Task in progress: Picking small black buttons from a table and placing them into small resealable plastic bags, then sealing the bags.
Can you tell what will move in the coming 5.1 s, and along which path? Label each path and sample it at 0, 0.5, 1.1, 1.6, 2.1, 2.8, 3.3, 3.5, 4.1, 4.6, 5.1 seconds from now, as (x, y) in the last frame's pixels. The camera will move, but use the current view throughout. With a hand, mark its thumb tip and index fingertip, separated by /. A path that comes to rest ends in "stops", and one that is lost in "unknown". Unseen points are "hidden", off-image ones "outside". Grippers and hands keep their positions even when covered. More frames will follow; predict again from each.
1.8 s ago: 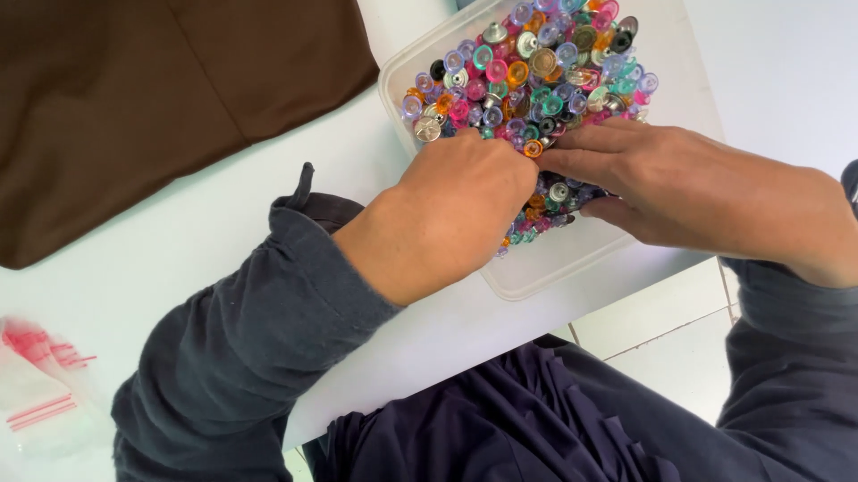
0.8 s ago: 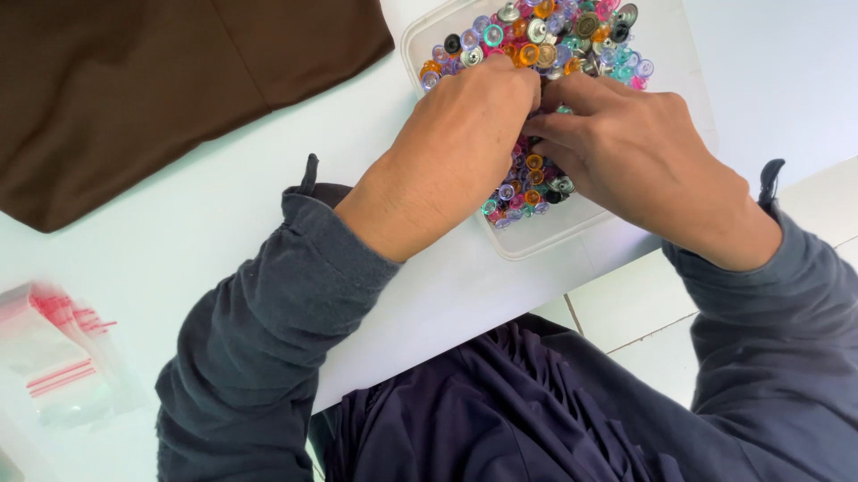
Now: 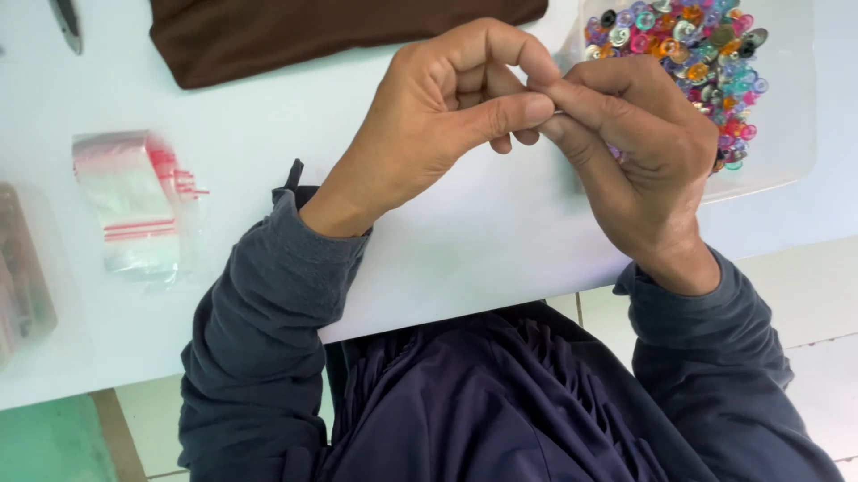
small black button: hidden (435, 104) (438, 116) (441, 120) (439, 130) (437, 124) stops
left hand: (549, 101)/(548, 87) (427, 115)/(443, 97) (434, 121)/(442, 116) (418, 111)/(432, 111) (413, 120)/(419, 116) (414, 119)/(418, 98) (416, 100)/(428, 93) (516, 102)/(530, 89) (625, 108)/(640, 108) (640, 134)/(646, 117) (643, 160)/(623, 154)
right hand: (551, 108)/(548, 88) (446, 109)/(436, 99) (449, 113)/(441, 113) (449, 123)/(440, 117) (446, 129)/(431, 124) (454, 120)/(432, 97) (450, 134)/(427, 118) (539, 139)/(522, 132) (681, 125)/(668, 124) (724, 118)/(681, 99) (626, 137)/(655, 122)

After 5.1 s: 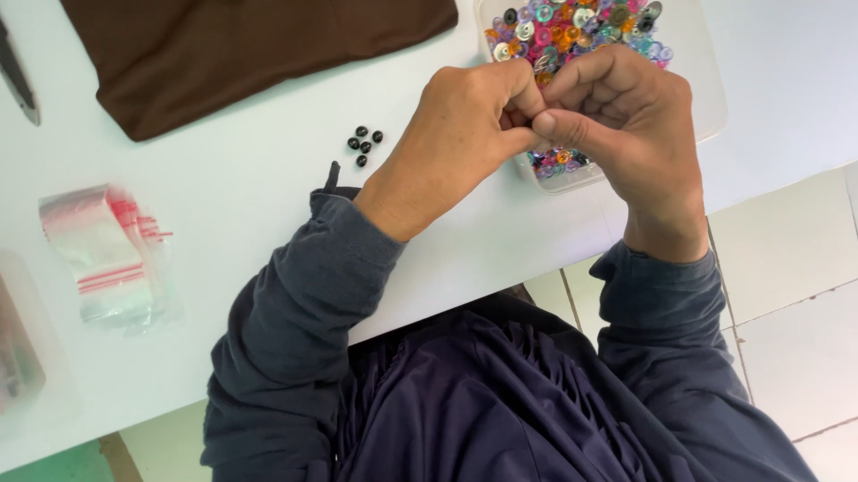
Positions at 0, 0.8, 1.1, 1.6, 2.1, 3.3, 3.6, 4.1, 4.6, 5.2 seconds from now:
small black button: hidden (364, 125) (372, 141) (383, 165) (382, 171) (383, 147) stops
left hand: (552, 137)/(529, 134) (321, 136)/(341, 115) (351, 148)/(362, 129) (336, 139)/(355, 122) (337, 144)/(356, 121) (334, 145)/(357, 123) (323, 117)/(350, 99) (559, 132)/(576, 139) (558, 97)/(568, 103) (586, 63)/(605, 39)
right hand: (532, 118)/(555, 101) (370, 128)/(364, 123) (380, 150)/(373, 136) (384, 134)/(377, 122) (387, 173)/(381, 147) (396, 140)/(393, 141) (400, 162)/(382, 150) (631, 131)/(609, 120) (617, 106)/(594, 98) (639, 68)/(623, 43)

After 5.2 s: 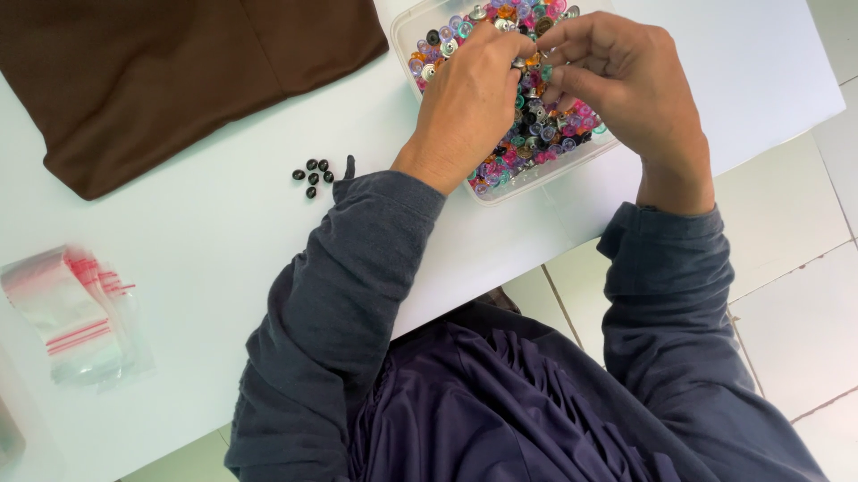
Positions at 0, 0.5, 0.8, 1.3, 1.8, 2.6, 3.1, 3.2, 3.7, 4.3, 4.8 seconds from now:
small clear zip bag: hidden hidden hidden hidden hidden hidden (26, 353) (26, 353) (48, 335) (26, 414) (190, 264)
small black button: hidden hidden hidden (468, 112) (321, 167) (355, 164) stops
left hand: (515, 73)/(529, 48) (478, 93)/(491, 77) (492, 92)/(512, 46) (457, 127)/(464, 98) (268, 189)/(278, 165) (291, 192)/(287, 164) (26, 382)/(11, 360) (31, 400)/(18, 380) (74, 384)/(55, 368) (40, 384)/(26, 366) (193, 232)/(211, 239)
right hand: (560, 74)/(540, 53) (531, 86)/(515, 67) (525, 86)/(503, 96) (461, 120)/(460, 111) (321, 172)/(306, 170) (335, 166)/(322, 161) (127, 303)/(115, 307) (101, 327)/(77, 329) (99, 333)/(111, 334) (59, 378)/(78, 373) (254, 217)/(263, 223)

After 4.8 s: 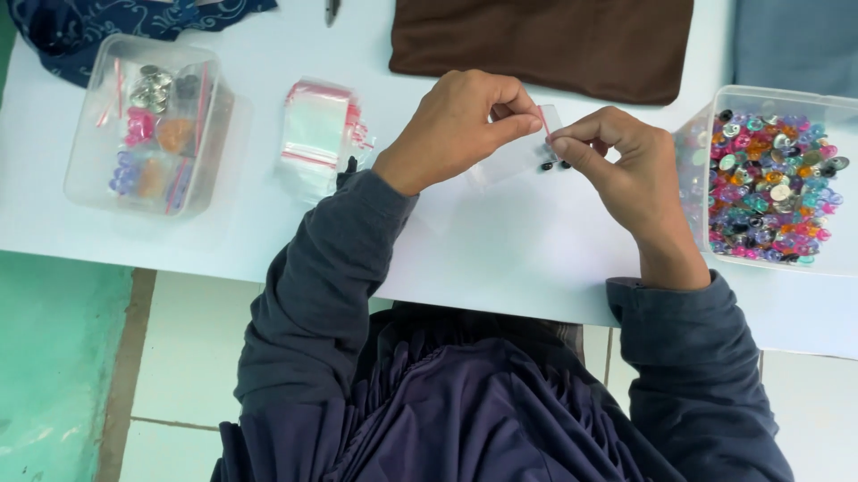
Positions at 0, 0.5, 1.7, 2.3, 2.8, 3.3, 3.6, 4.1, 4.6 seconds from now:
small clear zip bag: (526, 139) (596, 84) (588, 81) (571, 108) (552, 89) (592, 123) (581, 127) (572, 129) (561, 100)
left hand: (541, 120)/(536, 134) (584, 120)/(569, 121) (569, 87)/(565, 107) (543, 100)/(542, 135) (538, 108)/(554, 125) (573, 119)/(572, 140) (551, 128)/(551, 145) (567, 114)/(568, 112) (551, 87)/(549, 91)
right hand: (557, 141)/(558, 149) (571, 134)/(588, 149) (589, 118)/(601, 129) (611, 136)/(573, 131) (599, 130)/(581, 109) (588, 134)/(586, 125) (600, 133)/(601, 135) (612, 113)/(612, 99) (578, 141)/(576, 149)

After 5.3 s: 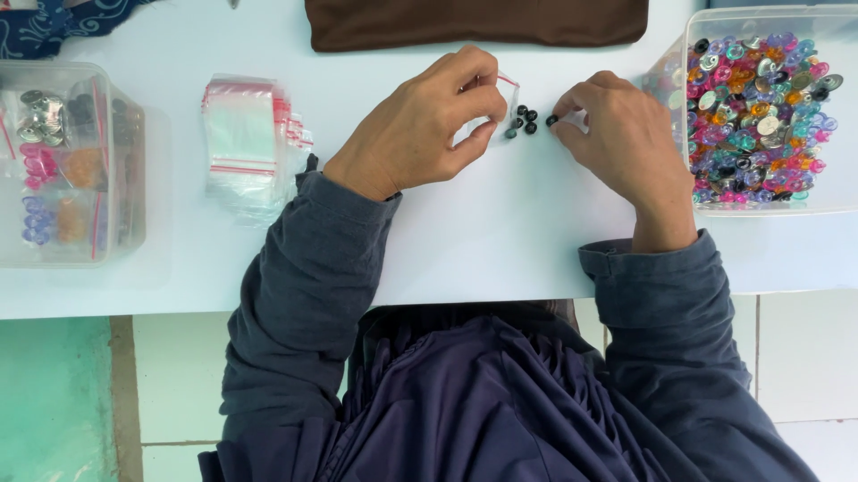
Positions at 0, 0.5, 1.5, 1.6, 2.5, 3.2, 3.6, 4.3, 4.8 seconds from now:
small clear zip bag: (493, 107) (504, 105) (471, 64) (473, 59) (503, 136) (508, 119) (520, 122) (488, 106) (481, 110)
left hand: (487, 119)/(486, 127) (479, 113)/(489, 123) (392, 45)/(400, 40) (425, 42)/(431, 48) (477, 124)/(500, 125) (512, 136)/(518, 79) (506, 112)/(506, 100) (484, 102)/(477, 114) (476, 100)/(474, 110)
right hand: (563, 123)/(562, 117) (539, 92)/(540, 71) (508, 125)/(522, 114) (504, 116)/(513, 104) (526, 116)/(516, 110) (516, 126)/(529, 127) (515, 113)/(522, 114) (558, 87)/(541, 73) (533, 108)/(521, 106)

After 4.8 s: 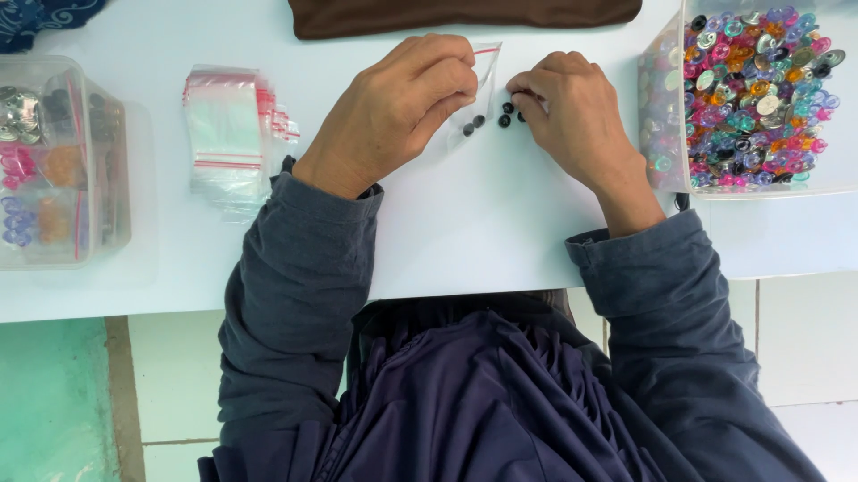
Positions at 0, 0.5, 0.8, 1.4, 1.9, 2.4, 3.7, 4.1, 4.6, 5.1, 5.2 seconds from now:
small clear zip bag: (469, 96) (490, 120) (495, 134) (490, 128) (454, 68) (461, 87) (432, 19) (455, 52) (447, 74) (473, 107) (483, 121)
small black button: (504, 120) (504, 120) (504, 120) hidden hidden hidden (504, 118) (499, 121) (481, 135) (511, 93) (509, 100)
small black button: (508, 107) (508, 107) (508, 107) (497, 110) (492, 111) (495, 89) hidden hidden hidden hidden hidden
small black button: (516, 95) (521, 85) (491, 93) hidden hidden hidden hidden hidden hidden hidden hidden
left hand: (464, 86)/(461, 96) (458, 105)/(472, 117) (466, 109)/(474, 127) (485, 112)/(488, 117) (443, 65)/(445, 78) (458, 80)/(454, 91) (352, 12)/(356, 22) (422, 42)/(424, 49) (437, 67)/(434, 79) (446, 98)/(463, 106) (454, 110)/(474, 119)
right hand: (525, 94)/(512, 93) (529, 79)/(521, 77) (550, 94)/(498, 91) (515, 118)/(527, 20) (498, 118)/(512, 113) (495, 98)/(499, 83) (515, 121)/(518, 110) (512, 120)/(509, 108) (496, 118)/(485, 99) (515, 78)/(514, 82) (514, 83)/(511, 89)

